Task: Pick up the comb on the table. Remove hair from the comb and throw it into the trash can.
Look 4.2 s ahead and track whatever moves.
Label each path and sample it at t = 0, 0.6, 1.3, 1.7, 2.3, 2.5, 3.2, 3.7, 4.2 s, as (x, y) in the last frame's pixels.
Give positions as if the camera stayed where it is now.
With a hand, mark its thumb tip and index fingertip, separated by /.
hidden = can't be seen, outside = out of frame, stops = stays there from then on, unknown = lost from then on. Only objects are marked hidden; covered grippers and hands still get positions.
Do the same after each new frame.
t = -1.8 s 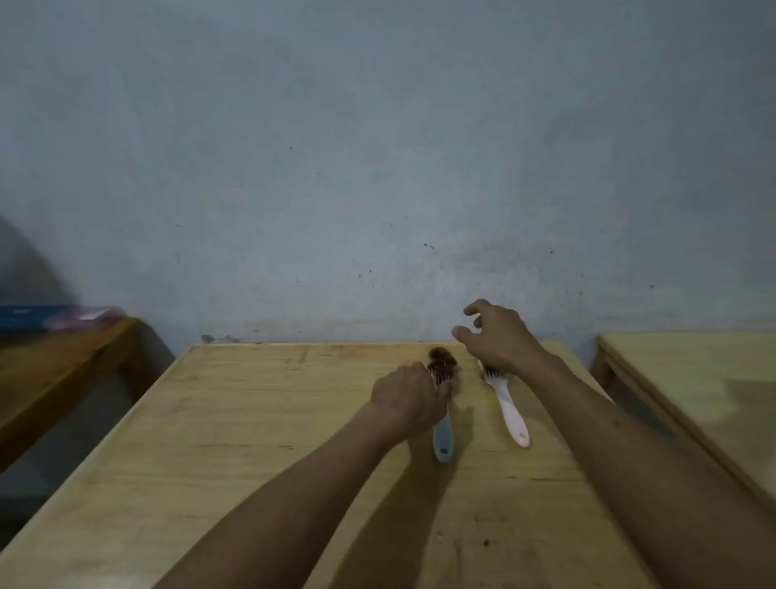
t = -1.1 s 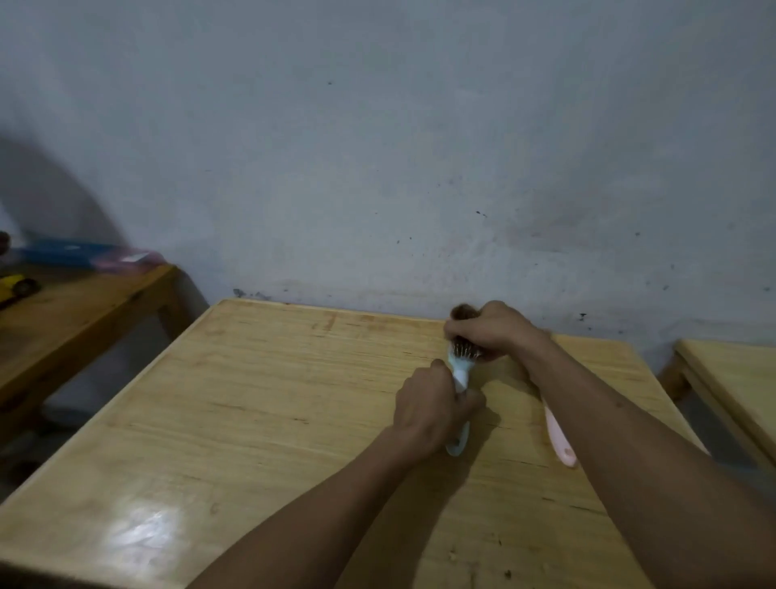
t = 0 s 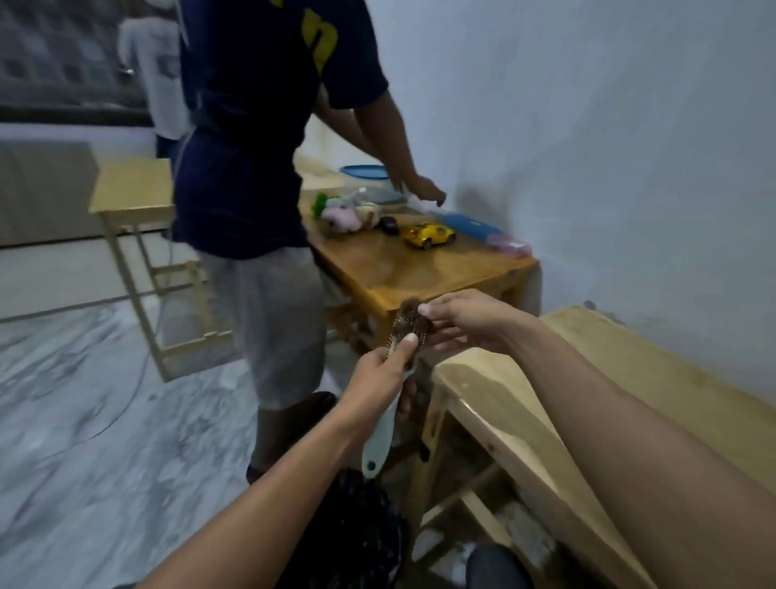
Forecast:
light blue hairbrush: (392, 383) (319, 497) (297, 528) (286, 534) (289, 541) (284, 534) (278, 524) (284, 525) (285, 523)
clump of brown hair: (411, 319) (340, 420) (319, 471) (327, 481) (314, 483) (317, 479) (315, 477) (307, 486) (305, 489)
left hand: (414, 333)/(418, 368) (343, 429)/(342, 480) (316, 467)/(313, 520) (302, 470)/(299, 520) (289, 472)/(309, 518) (297, 489)/(297, 506) (303, 466)/(297, 501) (277, 455)/(289, 484) (283, 456)/(280, 484)
right hand: (421, 311)/(417, 319) (353, 431)/(357, 420) (346, 480)/(344, 465) (359, 487)/(355, 472) (366, 477)/(357, 482) (377, 487)/(378, 498) (354, 499)/(346, 469) (340, 487)/(334, 491) (349, 484)/(345, 486)

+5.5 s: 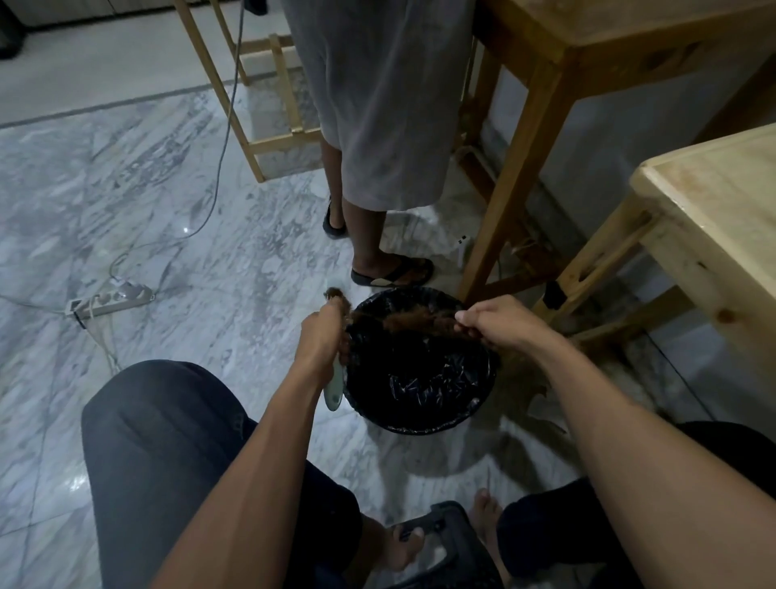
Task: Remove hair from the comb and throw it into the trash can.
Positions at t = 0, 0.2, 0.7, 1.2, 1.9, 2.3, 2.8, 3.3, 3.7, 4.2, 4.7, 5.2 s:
light blue hairbrush: (336, 346) (349, 323) (372, 313) (363, 305) (346, 283) (364, 294) (342, 294) (379, 305) (390, 313) (368, 334) (382, 328) (380, 318)
clump of brown hair: (415, 322) (427, 335) (388, 299) (389, 293) (357, 255) (383, 267) (359, 264) (399, 278) (414, 288) (422, 312) hidden hidden
left hand: (344, 311)/(349, 325) (365, 292)/(360, 317) (375, 263)/(391, 309) (369, 309)/(374, 312) (348, 291)/(346, 278) (366, 312)/(370, 297) (347, 299)/(350, 300) (382, 307)/(384, 298) (386, 319)/(390, 310) (370, 346)/(374, 331) (388, 328)/(389, 320) (367, 319)/(390, 320)
right hand: (458, 312)/(456, 332) (464, 337)/(457, 321) (404, 318)/(402, 327) (437, 330)/(432, 307) (446, 335)/(447, 345) (405, 316)/(399, 284) (433, 287)/(427, 292) (419, 282)/(425, 294) (420, 272)/(425, 283) (451, 285)/(457, 298) (449, 325)/(440, 301) (407, 320)/(409, 328)

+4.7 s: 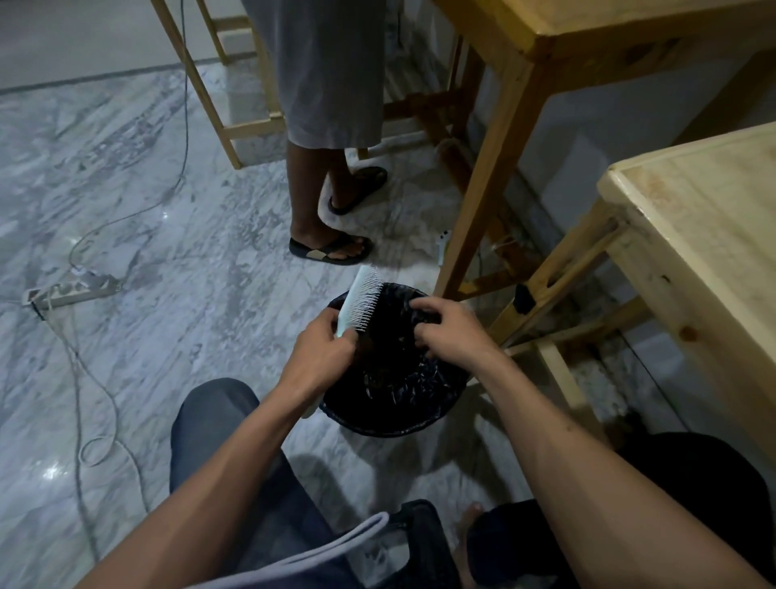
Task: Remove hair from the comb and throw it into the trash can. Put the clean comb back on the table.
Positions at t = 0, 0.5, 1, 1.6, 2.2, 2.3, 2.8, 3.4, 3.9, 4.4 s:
light blue hairbrush: (346, 330) (343, 320) (337, 318) (358, 326) (372, 329) (374, 330) (363, 325) (413, 190) outside outside
left hand: (351, 330)/(353, 322) (329, 322)/(354, 322) (324, 319)/(345, 322) (354, 323)/(361, 337) (370, 326)/(384, 328) (373, 328)/(388, 331) (364, 318)/(366, 324) (411, 231)/(406, 207) outside outside
right hand: (417, 328)/(409, 302) (372, 323)/(374, 331) (403, 339)/(397, 327) (382, 284)/(384, 293) (391, 271)/(396, 270) (394, 274)/(400, 272) (401, 254)/(397, 258) (490, 77)/(484, 92) outside outside

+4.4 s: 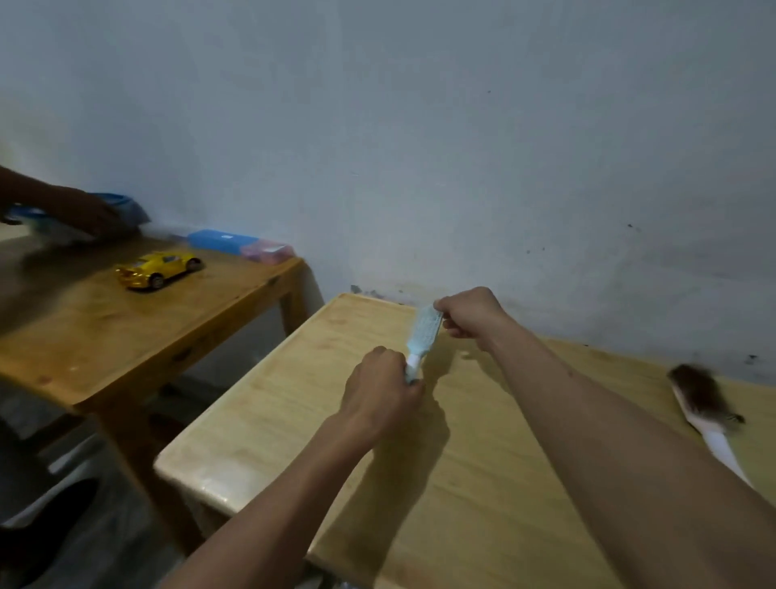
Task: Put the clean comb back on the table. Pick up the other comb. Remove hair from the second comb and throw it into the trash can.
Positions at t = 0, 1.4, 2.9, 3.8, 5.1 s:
light blue hairbrush: (416, 352) (443, 349) (466, 363) hidden hidden
pink hairbrush: (711, 431) hidden (437, 355) outside outside
clump of brown hair: (701, 391) hidden (435, 294) outside outside
left hand: (415, 375)/(402, 374) (516, 355)/(489, 346) (469, 405)/(453, 411) outside outside
right hand: (435, 306)/(442, 313) (540, 306)/(548, 306) (417, 309)/(425, 316) outside outside

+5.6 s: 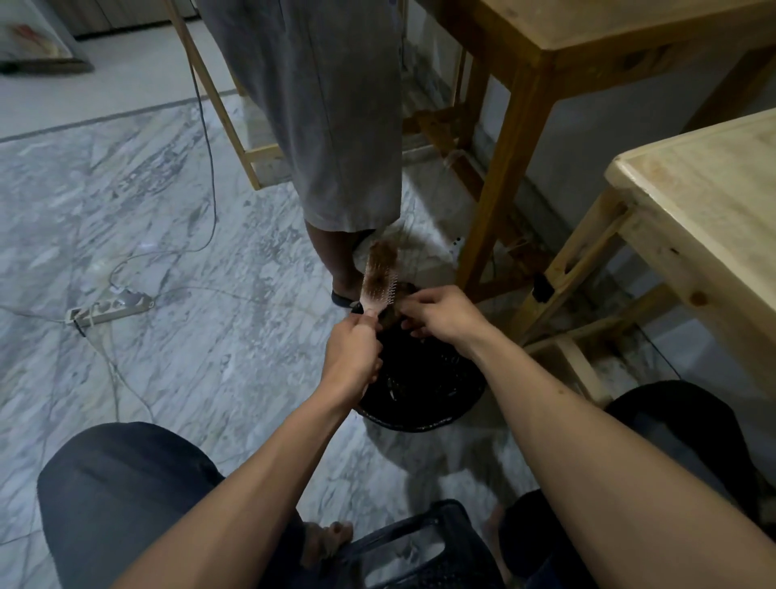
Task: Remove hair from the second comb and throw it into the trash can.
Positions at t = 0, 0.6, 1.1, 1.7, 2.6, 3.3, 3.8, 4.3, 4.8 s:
pink hairbrush: (369, 318) (328, 313) (363, 316) (352, 319) (334, 313) (318, 317) (362, 309) (326, 322) (356, 309)
clump of brown hair: (382, 266) (331, 267) (384, 273) (375, 276) (346, 254) (321, 261) (390, 253) (337, 261) (383, 246)
left hand: (367, 311)/(378, 330) (329, 305)/(342, 324) (361, 309)/(365, 327) (348, 311)/(352, 332) (332, 304)/(337, 321) (315, 311)/(321, 328) (360, 306)/(360, 318) (323, 318)/(325, 333) (353, 305)/(355, 319)
right hand: (398, 306)/(397, 308) (445, 320)/(439, 324) (395, 314)/(394, 319) (392, 307)/(387, 312) (423, 343)/(427, 306) (415, 318)/(411, 333) (401, 318)/(400, 279) (429, 286)/(427, 308) (409, 293)/(425, 275)

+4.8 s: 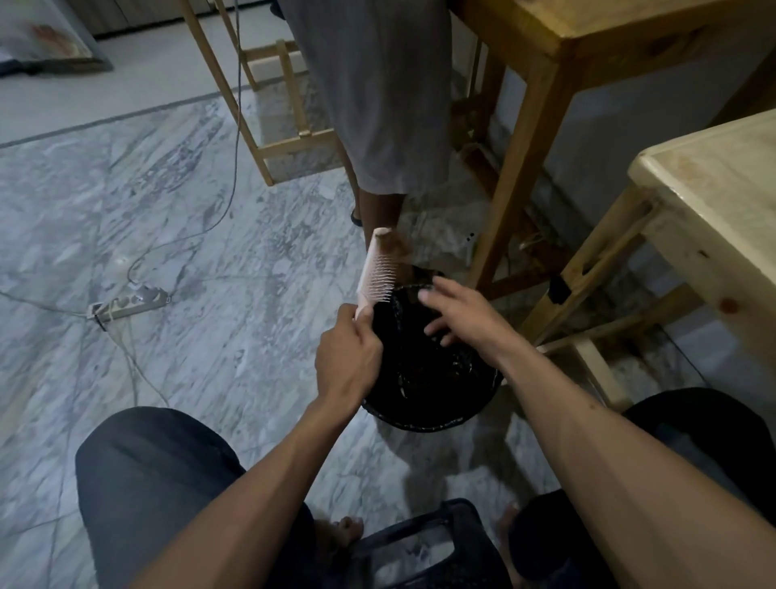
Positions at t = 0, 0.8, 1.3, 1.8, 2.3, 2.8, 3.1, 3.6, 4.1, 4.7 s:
pink hairbrush: (365, 310) (345, 310) (375, 319) (363, 309) (374, 308) (368, 311) (383, 318) (352, 310) (379, 309) (364, 318)
clump of brown hair: (393, 245) (350, 247) (399, 255) (376, 236) (387, 236) (384, 238) (413, 253) (356, 240) (409, 238) (392, 255)
left hand: (362, 306)/(364, 320) (344, 307)/(357, 323) (374, 311)/(382, 337) (363, 302)/(372, 326) (375, 301)/(385, 325) (364, 308)/(372, 330) (380, 318)/(382, 329) (347, 307)/(356, 327) (375, 306)/(374, 323) (360, 318)/(358, 336)
right hand: (420, 294)/(436, 275) (449, 323)/(443, 318) (419, 285)/(415, 293) (439, 343)/(437, 320) (429, 282)/(425, 306) (427, 329)/(425, 292) (423, 257)/(430, 249) (447, 304)/(445, 312) (417, 295)/(407, 296) (414, 302)/(424, 277)

